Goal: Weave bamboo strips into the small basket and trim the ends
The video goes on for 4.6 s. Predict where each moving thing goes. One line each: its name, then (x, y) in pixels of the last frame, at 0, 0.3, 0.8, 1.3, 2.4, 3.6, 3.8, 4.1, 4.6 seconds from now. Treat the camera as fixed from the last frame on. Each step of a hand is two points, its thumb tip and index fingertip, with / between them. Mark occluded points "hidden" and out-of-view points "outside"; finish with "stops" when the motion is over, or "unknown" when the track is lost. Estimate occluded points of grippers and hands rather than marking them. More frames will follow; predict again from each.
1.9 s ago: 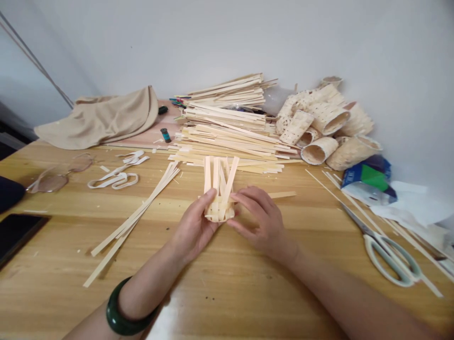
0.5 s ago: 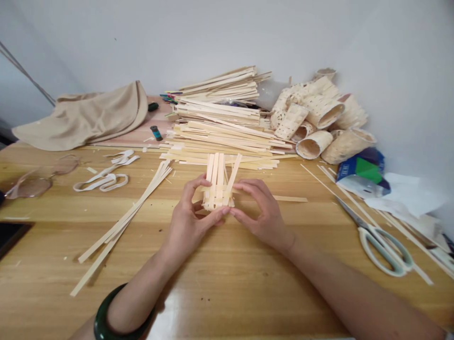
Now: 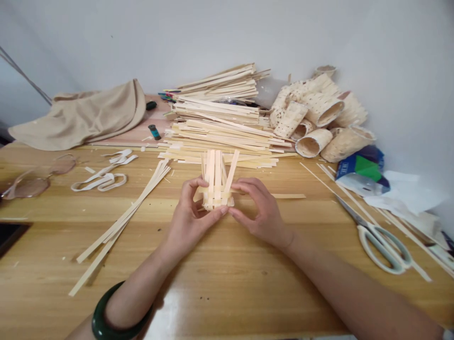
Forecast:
small unfinished bamboo basket: (218, 185) (217, 192) (210, 190) (219, 193) (226, 194) stops
long bamboo weaving strip: (277, 196) (276, 203) (284, 193) (307, 231) (312, 271) (318, 232) (320, 212) (318, 223) (319, 231)
left hand: (228, 209)/(207, 187) (232, 207)/(223, 185) (215, 194)/(216, 188) (223, 198)/(223, 188) (219, 199)/(219, 177) (226, 203)/(226, 207) (224, 199)/(223, 204) stops
right hand: (228, 206)/(229, 189) (219, 219)/(218, 200) (233, 218)/(217, 212) (234, 213)/(218, 196) (223, 208)/(231, 211) (226, 210)/(224, 210) (228, 207)/(229, 211) (224, 209)/(226, 213) (225, 209)/(228, 210)

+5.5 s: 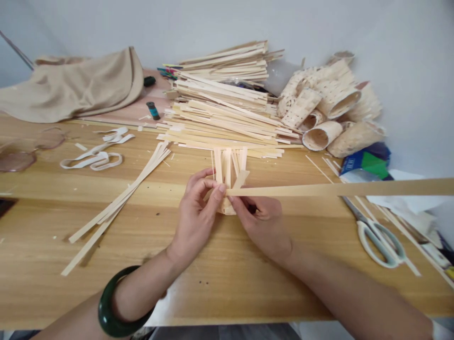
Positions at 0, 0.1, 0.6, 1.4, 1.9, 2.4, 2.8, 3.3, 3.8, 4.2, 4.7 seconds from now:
long bamboo weaving strip: (326, 190) (326, 189) (331, 191) (331, 217) (331, 203) (331, 221) (333, 221) (335, 228) (318, 164) (330, 100) (280, 141)
left hand: (226, 184)/(224, 194) (225, 183)/(224, 194) (227, 185)/(225, 195) (228, 185)/(230, 193) (226, 185)/(228, 193) (228, 185)/(230, 194) (228, 184)/(232, 195) (231, 188)/(233, 200) (233, 191)/(225, 197) (228, 185)/(219, 193) unknown
right hand: (229, 196)/(229, 211) (230, 195)/(236, 216) (225, 196)/(228, 212) (229, 194)/(224, 193) (228, 194)/(228, 195) (232, 195)/(225, 188) (229, 192)/(230, 191) (231, 190)/(229, 192) (231, 188)/(236, 195) (233, 190)/(234, 193) (233, 190)/(234, 185)

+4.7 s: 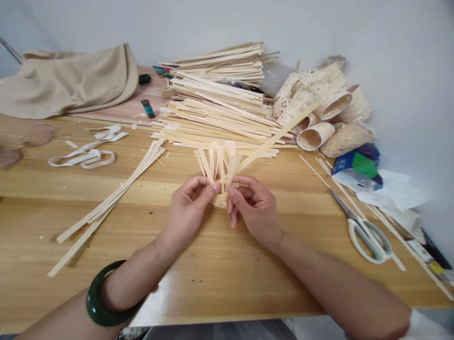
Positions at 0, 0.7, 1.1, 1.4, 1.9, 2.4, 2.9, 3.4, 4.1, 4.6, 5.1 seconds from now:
small unfinished bamboo basket: (221, 178) (224, 179) (226, 180) (226, 180) (225, 180) (219, 179) (225, 182) (224, 181) (219, 177) (225, 168) (215, 175)
long bamboo weaving strip: (273, 140) (266, 152) (281, 153) (283, 151) (270, 156) (305, 134) (325, 150) (309, 163) (276, 167) (275, 169) (268, 177)
right hand: (227, 188)/(229, 184) (227, 187)/(234, 184) (228, 182)/(235, 188) (226, 190)/(233, 193) (224, 194)/(232, 195) (231, 190)/(232, 197) (230, 182)/(237, 191) (234, 178)/(235, 187) (233, 180)/(235, 186) (243, 173)/(244, 177) (226, 187)/(232, 180)

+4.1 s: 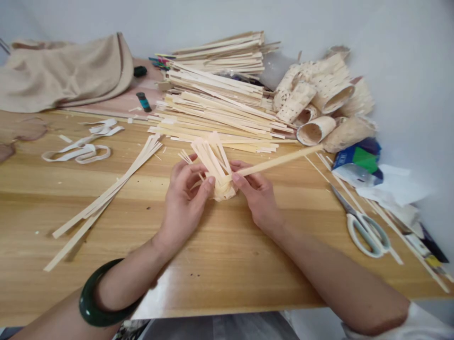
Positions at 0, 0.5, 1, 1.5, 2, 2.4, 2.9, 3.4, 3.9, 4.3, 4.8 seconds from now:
small unfinished bamboo basket: (217, 172) (223, 163) (213, 170) (208, 165) (213, 163) (218, 164) (217, 166) (219, 165) (218, 166) (220, 166) (213, 168)
long bamboo weaving strip: (275, 161) (273, 163) (267, 171) (267, 167) (275, 172) (272, 168) (264, 164) (268, 169) (267, 168) (268, 173) (270, 180)
left hand: (217, 178)/(210, 170) (217, 173)/(192, 148) (230, 183)/(226, 175) (221, 170)/(218, 175) (222, 181)/(213, 163) (218, 186)/(215, 164) (220, 188)/(217, 172) (218, 189)/(208, 167) (218, 189)/(207, 170) (220, 173)/(223, 164) (215, 169)/(217, 166)
right hand: (231, 174)/(233, 181) (241, 168)/(242, 172) (224, 182)/(230, 175) (226, 182)/(229, 182) (222, 187)/(229, 161) (224, 187)/(227, 164) (223, 190)/(224, 172) (226, 188)/(230, 168) (226, 188)/(228, 170) (217, 194)/(221, 171) (224, 192)/(217, 180)

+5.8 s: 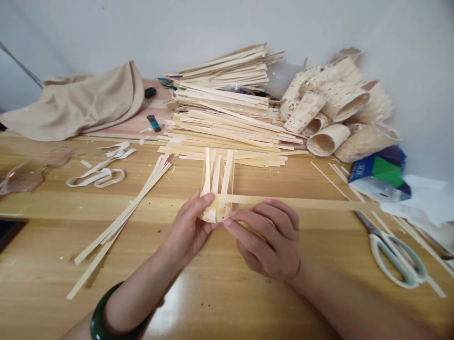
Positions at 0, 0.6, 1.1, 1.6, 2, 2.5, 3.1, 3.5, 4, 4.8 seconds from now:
small unfinished bamboo basket: (218, 191) (218, 192) (226, 204) (223, 201) (229, 208) (228, 212) (232, 220) (230, 218) (220, 203) (216, 200)
long bamboo weaving strip: (298, 203) (309, 219) (321, 265) (326, 289) (345, 277) (327, 290) (346, 260) (346, 206) (336, 212) (280, 201)
left hand: (218, 193)/(221, 190) (220, 196)/(222, 191) (239, 219)/(236, 198) (241, 221)/(232, 194) (238, 221)/(242, 204) (233, 219)/(234, 216) (237, 213)/(248, 215) (237, 210)/(247, 215) (228, 201)/(230, 203) (227, 202)/(223, 198)
right hand: (240, 229)/(224, 229) (239, 209)/(232, 202) (234, 213)/(231, 217) (235, 215)/(231, 195) (236, 215)/(233, 213) (234, 239)/(234, 227) (238, 221)/(239, 230) (244, 224)/(232, 223) (245, 222)/(229, 211) (233, 205)/(234, 205)

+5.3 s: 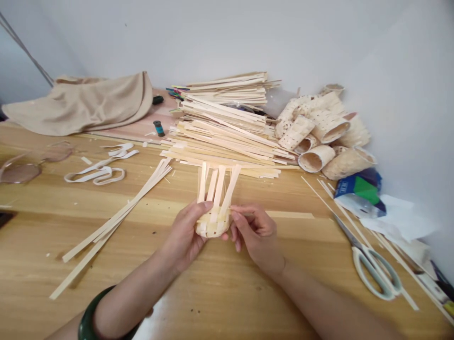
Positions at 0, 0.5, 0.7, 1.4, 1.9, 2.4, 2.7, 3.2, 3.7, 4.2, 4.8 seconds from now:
small unfinished bamboo basket: (215, 207) (212, 199) (213, 200) (226, 192) (225, 192) (232, 189) (227, 190) (230, 192) (223, 204) (229, 212) (225, 208)
long bamboo weaving strip: (275, 214) (274, 199) (270, 203) (278, 204) (275, 199) (281, 200) (277, 200) (280, 200) (257, 192) (268, 190) (268, 191)
left hand: (219, 201)/(223, 205) (217, 197)/(215, 195) (216, 196)/(219, 200) (225, 216)/(215, 178) (224, 216)/(220, 196) (226, 217)/(218, 183) (226, 216)/(215, 191) (219, 205)/(214, 180) (237, 227)/(229, 198) (230, 213)/(233, 202) (234, 220)/(232, 199)
right hand: (234, 214)/(228, 210) (226, 218)/(227, 201) (219, 225)/(226, 200) (230, 216)/(240, 191) (228, 217)/(234, 196) (236, 213)/(245, 189) (234, 213)/(240, 190) (235, 217)/(243, 192) (238, 217)/(234, 214) (237, 217)/(238, 221) (235, 215)/(232, 217)

